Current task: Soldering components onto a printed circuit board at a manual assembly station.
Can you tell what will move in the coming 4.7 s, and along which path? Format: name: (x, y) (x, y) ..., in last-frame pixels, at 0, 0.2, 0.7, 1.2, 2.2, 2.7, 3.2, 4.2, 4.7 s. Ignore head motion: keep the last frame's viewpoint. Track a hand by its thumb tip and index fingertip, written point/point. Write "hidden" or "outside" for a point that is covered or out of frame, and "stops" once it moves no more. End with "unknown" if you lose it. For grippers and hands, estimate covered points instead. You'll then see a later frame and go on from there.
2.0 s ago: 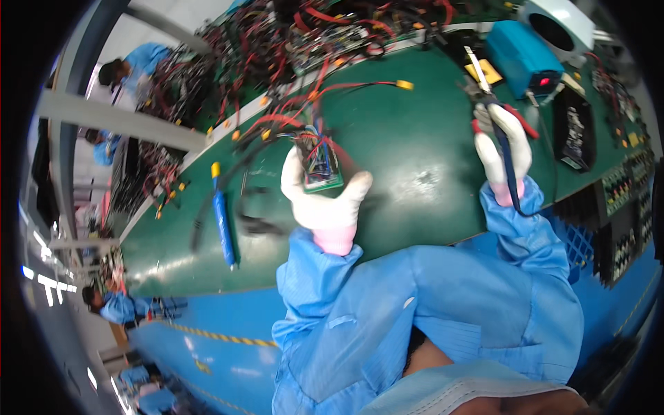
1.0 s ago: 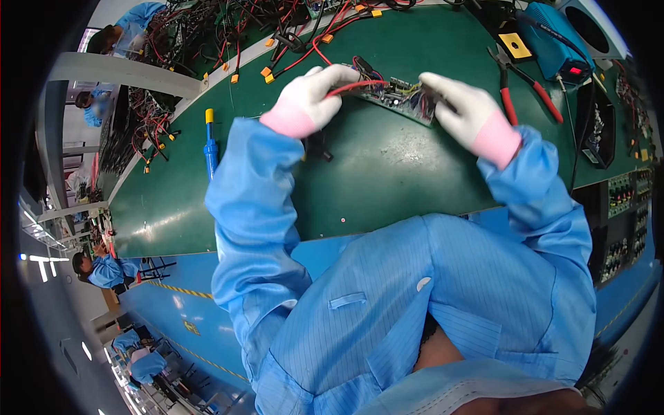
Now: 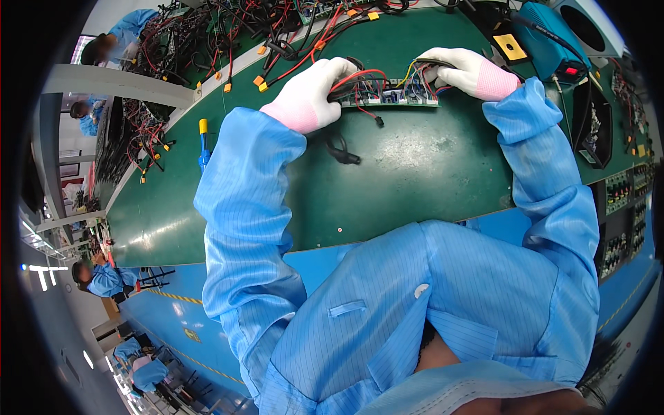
circuit board with red and black wires: (388, 95) (381, 98) (381, 97) (381, 95) (379, 108) (382, 106) (383, 107) (399, 105) (377, 114)
left hand: (328, 101)/(351, 75) (324, 98)/(346, 62) (320, 96)/(336, 70) (319, 98)/(333, 71) (326, 126)/(326, 90) (323, 124)/(327, 93) (322, 125)/(325, 96) (349, 120)/(374, 91) (337, 124)/(342, 105)
right hand: (445, 75)/(420, 64) (446, 74)/(422, 65) (444, 73)/(419, 61) (447, 72)/(422, 62) (446, 92)/(422, 72) (445, 90)/(423, 70) (442, 92)/(423, 72) (442, 122)/(427, 101) (411, 159)/(401, 142)

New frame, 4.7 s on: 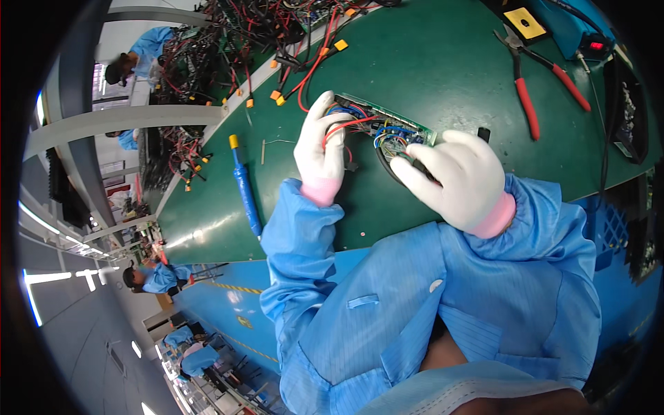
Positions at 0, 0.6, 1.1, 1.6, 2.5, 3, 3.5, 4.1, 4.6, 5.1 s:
circuit board with red and black wires: (382, 123) (370, 134) (375, 132) (389, 123) (383, 119) (386, 120) (390, 115) (420, 151) (217, 247) (135, 177)
left hand: (348, 135)/(349, 116) (329, 134)/(338, 124) (345, 147)/(348, 130) (354, 156)/(353, 129) (297, 134)/(295, 114) (289, 135)/(281, 120) (407, 183)/(413, 145) (386, 154)/(384, 137) (225, 259)/(219, 246) (125, 183)/(119, 191)
right hand: (418, 168)/(403, 154) (411, 190)/(395, 180) (420, 187)/(407, 176) (452, 157)/(435, 144) (466, 149)/(443, 134) (458, 151)/(438, 139) (459, 152)/(437, 137) (477, 162)/(462, 137) (467, 152)/(450, 110) (467, 145)/(438, 120)

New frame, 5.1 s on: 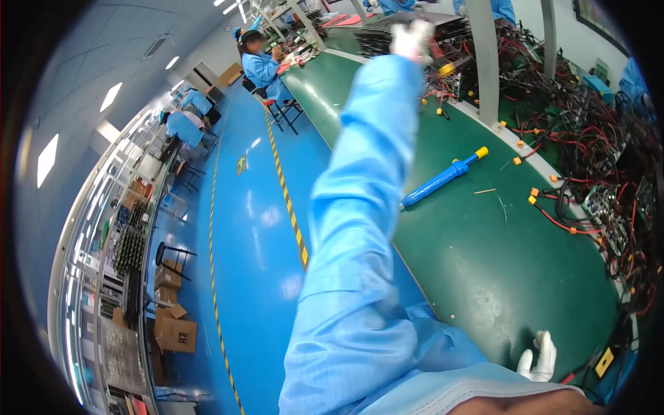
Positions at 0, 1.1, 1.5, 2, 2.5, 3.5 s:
left hand: (435, 40)/(416, 29) (496, 252)/(503, 224) (495, 257)/(503, 229) (495, 259)/(502, 231) (495, 259)/(500, 232) (516, 299)/(518, 302)
right hand: (528, 357)/(545, 334) (519, 349)/(531, 332) (520, 347)/(530, 329) (521, 347)/(529, 330) (517, 349)/(527, 332) (494, 338)/(518, 302)

